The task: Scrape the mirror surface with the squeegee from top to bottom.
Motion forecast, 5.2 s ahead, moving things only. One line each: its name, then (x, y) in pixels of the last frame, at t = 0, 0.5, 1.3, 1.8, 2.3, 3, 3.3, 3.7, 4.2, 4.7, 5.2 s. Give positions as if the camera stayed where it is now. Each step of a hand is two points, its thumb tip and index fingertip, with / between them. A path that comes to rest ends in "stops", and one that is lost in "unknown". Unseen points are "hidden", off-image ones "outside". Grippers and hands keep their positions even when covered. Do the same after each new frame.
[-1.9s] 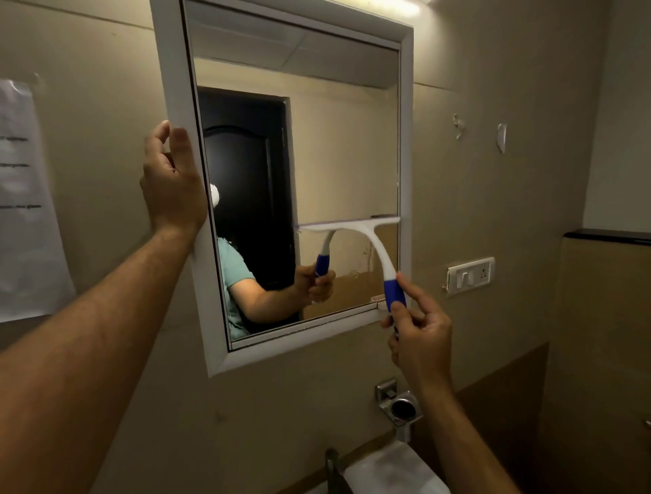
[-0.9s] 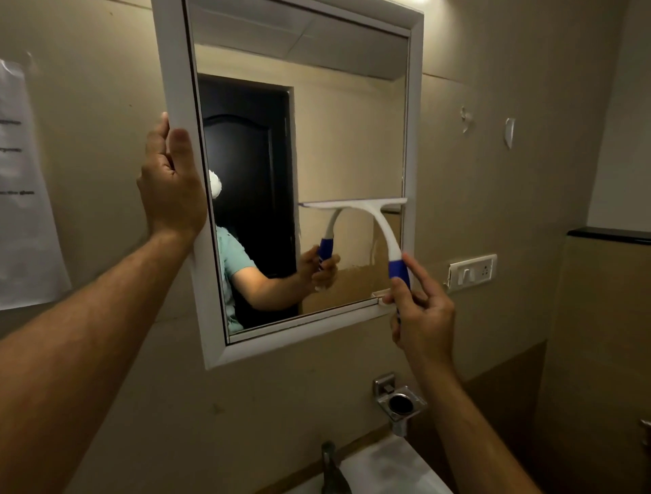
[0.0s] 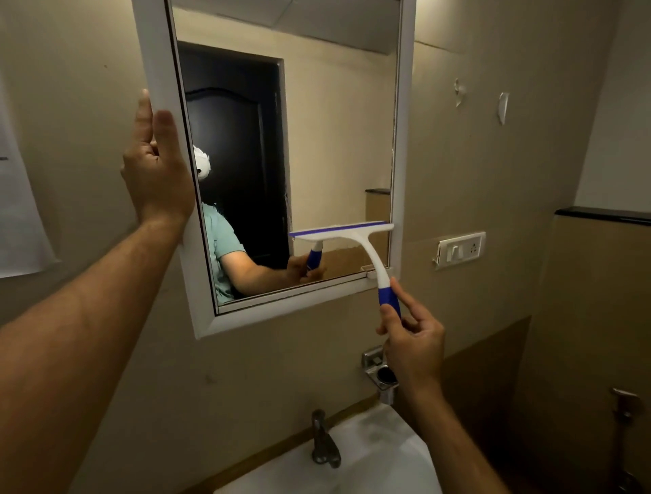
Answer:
white squeegee with blue grip: (379, 269) (380, 238) (369, 291) (319, 306) (303, 282) (296, 333) (290, 300) (305, 296) (306, 330) (300, 335) (306, 341)
left hand: (161, 114)/(140, 95) (160, 114)/(139, 95) (159, 119)/(139, 100) (157, 123)/(134, 102) (163, 129)/(140, 108) (173, 165)/(153, 136) (169, 224)/(160, 193) (173, 213)/(163, 195) (157, 182)/(181, 201) (155, 183)/(177, 207) (152, 182)/(177, 206)
right hand: (383, 309)/(393, 283) (378, 272)/(391, 241) (370, 325)/(378, 296) (326, 344)/(327, 313) (309, 327)/(310, 303) (303, 376)/(302, 355) (294, 333)/(300, 305) (310, 333)/(315, 304) (312, 363)/(317, 338) (303, 370)/(313, 338) (304, 378)/(316, 349)

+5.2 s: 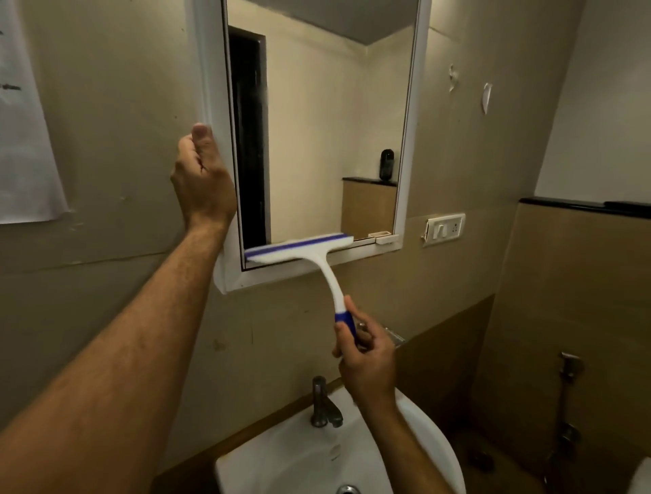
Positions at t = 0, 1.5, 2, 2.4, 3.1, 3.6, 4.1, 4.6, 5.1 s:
white squeegee with blue grip: (336, 292) (386, 215) (400, 254) (397, 240) (396, 187) (403, 33) outside outside outside
left hand: (193, 126)/(217, 153) (195, 126)/(217, 157) (194, 126)/(219, 157) (195, 127)/(220, 156) outside/(186, 7) (270, 1)/(256, 27) outside outside outside
right hand: (335, 326)/(346, 299) (396, 243)/(398, 221) (409, 279)/(411, 257) (404, 266)/(406, 247) (396, 216)/(407, 191) (405, 65)/(415, 39) (361, 27)/outside (333, 13)/outside (333, 22)/outside

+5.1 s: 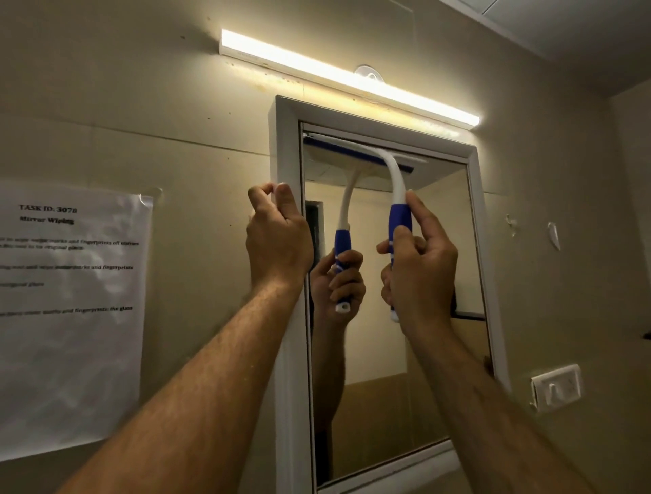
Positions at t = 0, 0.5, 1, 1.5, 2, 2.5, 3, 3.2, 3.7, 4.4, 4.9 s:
white squeegee with blue grip: (399, 190) (396, 208) (415, 226) (407, 232) (403, 223) (408, 210) (424, 255) (410, 251) (419, 275) (419, 310) (425, 337)
left hand: (283, 183)/(274, 183) (282, 183)/(274, 183) (288, 178)/(273, 180) (286, 178)/(273, 180) (277, 180)/(266, 177) (280, 180)/(267, 177) (274, 182)/(269, 182) (277, 184)/(261, 179) (269, 191)/(273, 201) (272, 205)/(290, 230) (272, 207)/(294, 234)
right hand: (402, 226)/(412, 195) (403, 245)/(409, 212) (429, 262)/(428, 228) (420, 268)/(421, 232) (414, 260)/(416, 225) (420, 242)/(421, 207) (436, 295)/(433, 255) (421, 287)/(419, 249) (433, 315)/(431, 275) (435, 355)/(432, 309) (444, 389)/(441, 340)

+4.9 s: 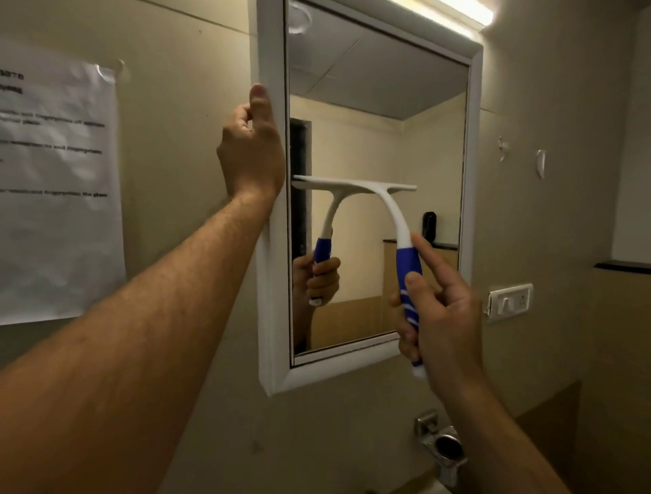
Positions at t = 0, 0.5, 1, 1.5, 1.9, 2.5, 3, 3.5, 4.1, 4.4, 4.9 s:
white squeegee with blue grip: (401, 228) (402, 245) (393, 308) (399, 316) (393, 318) (404, 308) (402, 296) (414, 281) (397, 194) (397, 248) (393, 285)
left hand: (253, 86)/(277, 123) (256, 88)/(274, 116) (253, 91)/(259, 108) (252, 95)/(265, 116) (258, 105)/(271, 134) (255, 153)/(274, 187) (253, 174)/(274, 207) (253, 177)/(274, 203) (254, 177)/(273, 202) (255, 178)/(278, 194) (255, 181)/(277, 195)
right hand: (412, 273)/(415, 231) (403, 282)/(412, 250) (385, 351)/(402, 318) (394, 357)/(406, 327) (398, 356)/(398, 327) (412, 346)/(410, 319) (408, 335)/(406, 308) (419, 316)/(420, 290) (406, 225)/(406, 201) (404, 279)/(406, 253) (397, 324)/(399, 298)

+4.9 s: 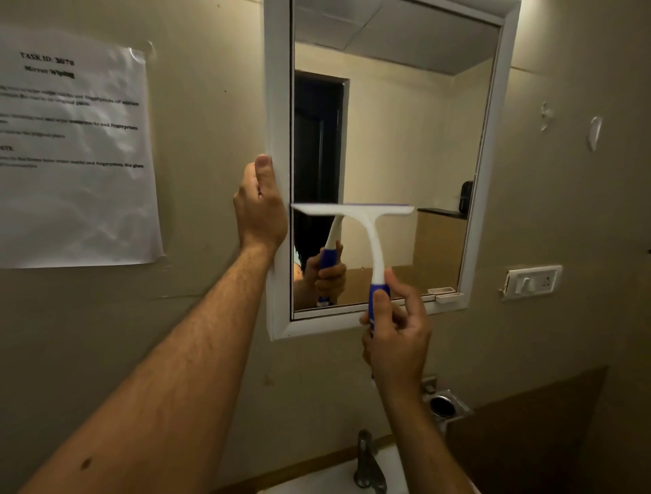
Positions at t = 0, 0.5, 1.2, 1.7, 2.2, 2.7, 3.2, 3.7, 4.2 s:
white squeegee with blue grip: (377, 259) (379, 264) (382, 318) (385, 310) (388, 288) (387, 282) (391, 271) (386, 314) (384, 345)
left hand: (260, 159)/(278, 172) (261, 163)/(280, 172) (259, 175)/(267, 173) (257, 175)/(274, 182) (258, 174)/(271, 175) (258, 174)/(284, 188) (257, 175)/(275, 189) (261, 176)/(281, 192) (261, 176)/(284, 189)
right hand: (377, 293)/(382, 270) (382, 299)/(385, 271) (384, 355)/(389, 324) (385, 343)/(391, 311) (390, 317)/(396, 288) (390, 312)/(396, 281) (394, 301)/(400, 272) (389, 345)/(396, 317) (391, 376)/(393, 346)

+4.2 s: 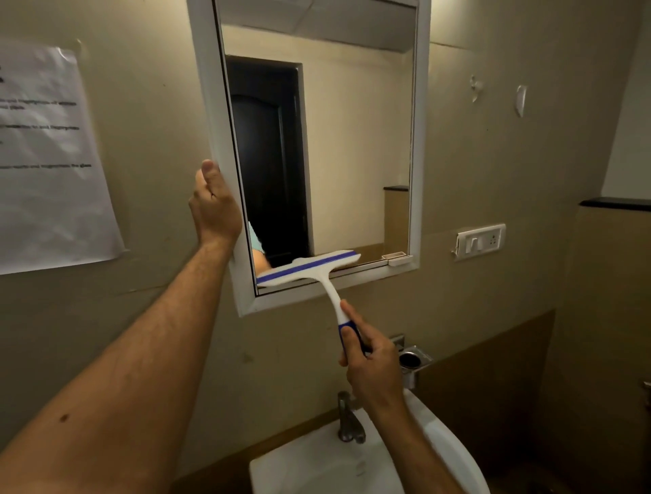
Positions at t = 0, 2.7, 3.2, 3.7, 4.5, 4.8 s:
white squeegee with blue grip: (336, 303) (408, 110) (404, 142) (404, 197) (404, 220) (402, 261)
left hand: (206, 163)/(229, 174) (317, 150)/(332, 168) (310, 133)/(326, 137) (211, 122)/(201, 117) (217, 143)/(209, 138) (229, 153)/(210, 151)
right hand: (344, 328)/(343, 302) (405, 133)/(421, 103) (404, 161)/(412, 141) (405, 220)/(409, 197) (407, 240)/(408, 219) (407, 284)/(409, 261)

